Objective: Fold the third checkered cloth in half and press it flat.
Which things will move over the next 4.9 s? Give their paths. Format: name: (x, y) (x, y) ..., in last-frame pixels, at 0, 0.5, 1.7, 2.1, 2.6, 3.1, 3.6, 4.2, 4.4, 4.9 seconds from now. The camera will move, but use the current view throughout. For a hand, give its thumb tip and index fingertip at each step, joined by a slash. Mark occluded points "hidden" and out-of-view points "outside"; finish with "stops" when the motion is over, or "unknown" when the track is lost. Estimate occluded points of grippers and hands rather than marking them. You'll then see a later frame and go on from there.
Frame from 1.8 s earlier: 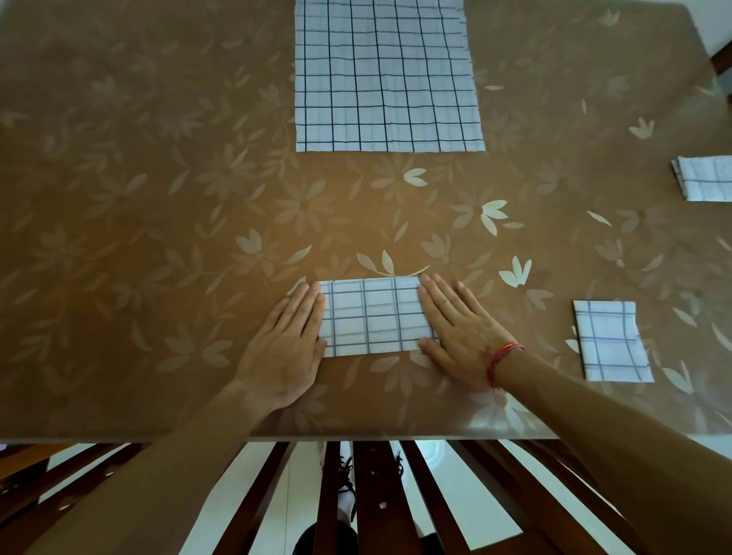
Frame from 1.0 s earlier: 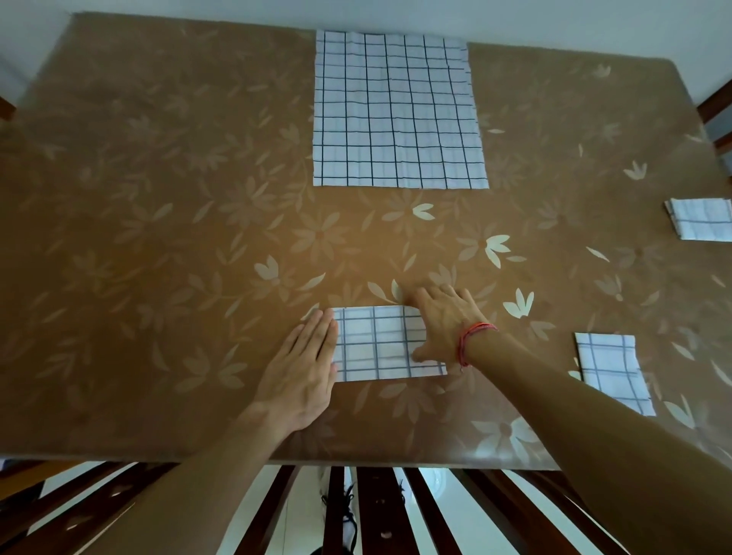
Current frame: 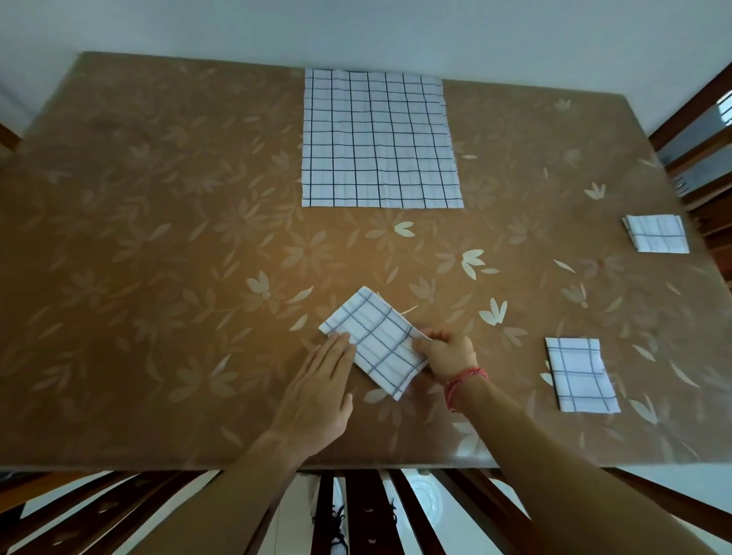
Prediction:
white checkered cloth: (376, 341) (375, 359) (370, 361) (366, 353) (367, 350) (362, 348) stops
left hand: (350, 394)/(351, 342) (352, 409)/(359, 372) (338, 377)/(337, 366) (333, 367)/(330, 348) (332, 367)/(338, 335) (333, 368)/(335, 336) (327, 372)/(335, 337) (334, 366)/(340, 337) (332, 366)/(342, 329) (335, 353)/(343, 335)
right hand: (417, 345)/(415, 341) (396, 387)/(404, 377) (394, 376)/(400, 369) (392, 365)/(400, 358) (389, 357)/(391, 326) (344, 363)/(341, 330) (378, 364)/(377, 331) (393, 365)/(391, 332) (383, 366)/(380, 315) (378, 360)/(366, 316)

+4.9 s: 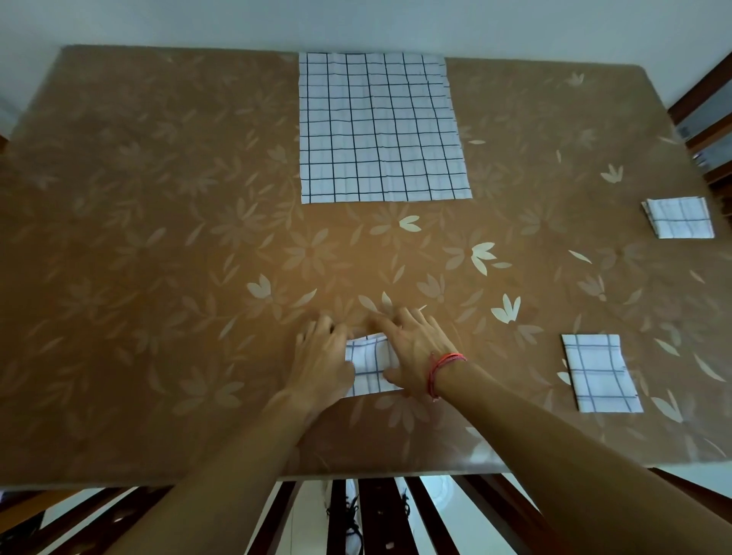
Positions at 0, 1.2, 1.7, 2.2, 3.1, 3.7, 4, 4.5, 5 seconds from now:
white checkered cloth: (369, 364) (360, 432) (304, 423) (286, 393) (274, 385) (271, 379) stops
left hand: (343, 359)/(350, 340) (332, 378)/(327, 366) (293, 373)/(295, 367) (287, 368)/(283, 366) (275, 363)/(274, 361) (283, 378)/(288, 341) (275, 379)/(285, 340) (275, 425)/(280, 385) (255, 363)/(276, 359)
right hand: (387, 365)/(374, 319) (396, 381)/(391, 377) (361, 372)/(357, 378) (338, 366)/(340, 366) (333, 362)/(335, 362) (283, 386)/(288, 339) (304, 394)/(316, 337) (314, 396)/(324, 335) (338, 337)/(337, 338)

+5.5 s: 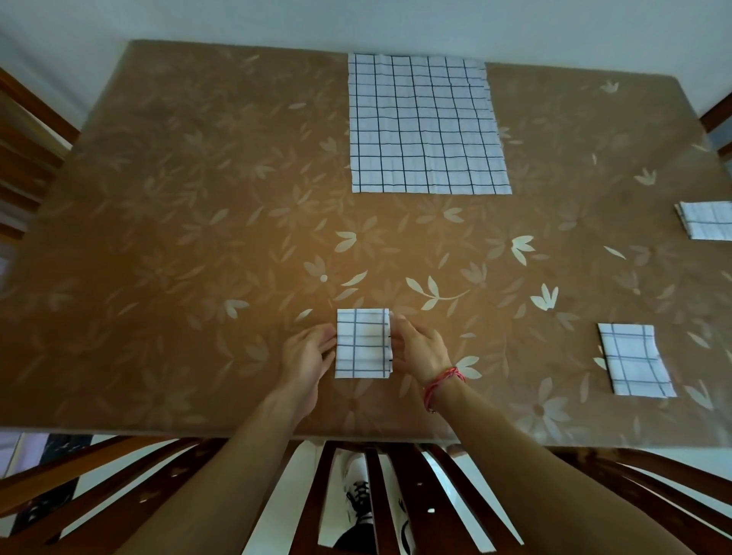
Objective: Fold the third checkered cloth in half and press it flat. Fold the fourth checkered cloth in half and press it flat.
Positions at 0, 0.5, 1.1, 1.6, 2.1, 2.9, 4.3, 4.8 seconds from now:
white checkered cloth: (424, 121) (424, 121) (424, 121) (424, 121) (424, 121) (424, 121) (468, 176) (495, 238)
left hand: (326, 331)/(336, 328) (329, 329)/(339, 326) (327, 325)/(339, 323) (384, 296)/(382, 276) (448, 272)/(408, 234) (410, 201)/(393, 184) (408, 236)/(413, 234) (429, 291)/(441, 290)
right hand: (393, 314)/(376, 322) (390, 313)/(374, 324) (396, 314)/(380, 322) (461, 299)/(462, 287) (534, 281)/(539, 243) (484, 206)/(486, 186) (571, 254)/(568, 251) (628, 304)/(620, 300)

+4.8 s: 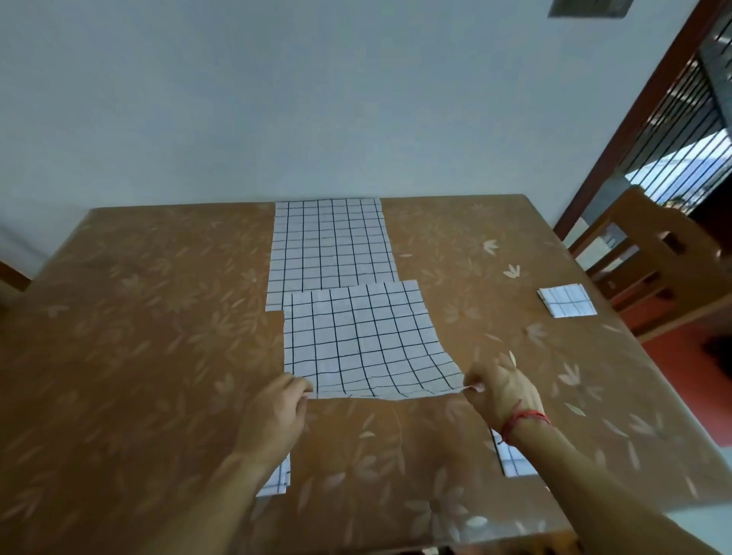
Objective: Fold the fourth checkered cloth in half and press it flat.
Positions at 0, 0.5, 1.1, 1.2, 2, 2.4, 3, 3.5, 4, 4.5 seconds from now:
white checkered cloth: (365, 342) (369, 359) (365, 349) (365, 347) (358, 343) stops
left hand: (301, 398)/(311, 396) (297, 390)/(302, 390) (300, 334)/(300, 315) (301, 341)/(301, 322) (347, 406)/(347, 386) (345, 405)/(347, 381) (332, 396)/(329, 370) (299, 401)/(286, 379) (319, 384)/(311, 370) (366, 372)/(360, 346)
right hand: (469, 387)/(464, 384) (460, 391)/(465, 387) (429, 332)/(437, 340) (424, 323)/(432, 330) (408, 323)/(422, 305) (359, 398)/(360, 379) (349, 411)/(359, 377) (409, 401)/(430, 374) (413, 389)/(428, 374) (424, 364)/(430, 366)

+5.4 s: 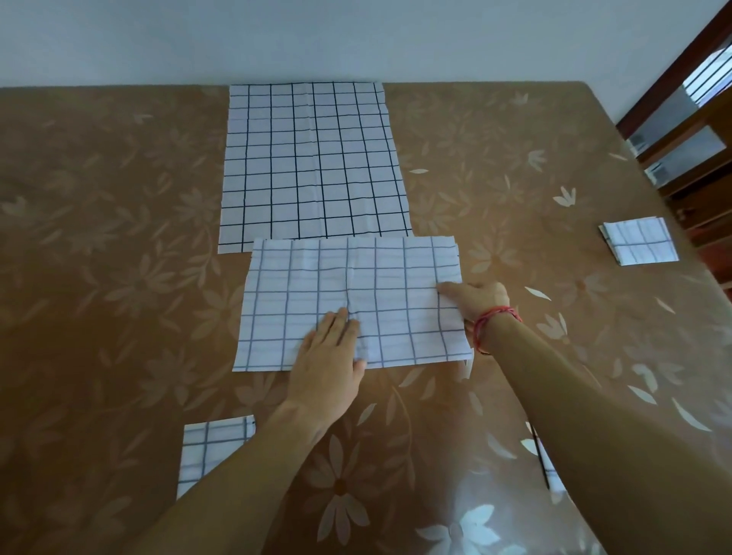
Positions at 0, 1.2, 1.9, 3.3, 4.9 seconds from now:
white checkered cloth: (353, 300) (384, 339) (377, 397) (368, 332) (371, 336)
left hand: (365, 348)/(356, 306) (322, 416)/(362, 356) (299, 465)/(330, 424) (330, 399)/(336, 373) (314, 431)/(323, 380)
right hand: (432, 287)/(445, 296) (457, 435)/(468, 418) (464, 444)/(459, 421) (418, 327)/(437, 303) (419, 422)/(435, 370)

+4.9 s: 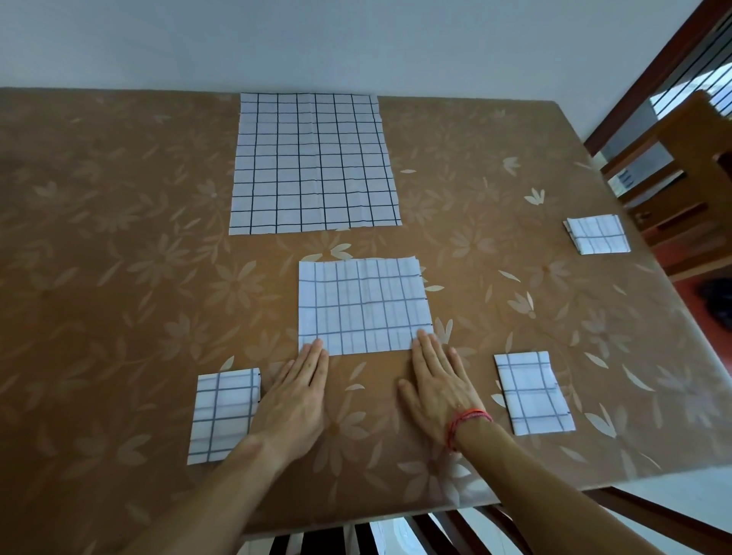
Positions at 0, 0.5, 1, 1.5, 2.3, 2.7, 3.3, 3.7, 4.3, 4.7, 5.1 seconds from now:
white checkered cloth: (364, 304) (364, 304) (363, 303) (362, 301) (389, 303) (377, 312) (381, 348) (370, 356) (367, 324) stops
left hand: (313, 379)/(322, 336) (314, 383)/(320, 337) (314, 384)/(321, 339) (315, 384)/(320, 339) (342, 387)/(341, 339) (357, 361)/(356, 318) (327, 380)/(351, 346) (312, 394)/(326, 365) (318, 345)/(315, 320) (316, 341)/(312, 310) (322, 336)/(319, 303)
right hand: (404, 374)/(418, 333) (401, 309)/(427, 297) unknown

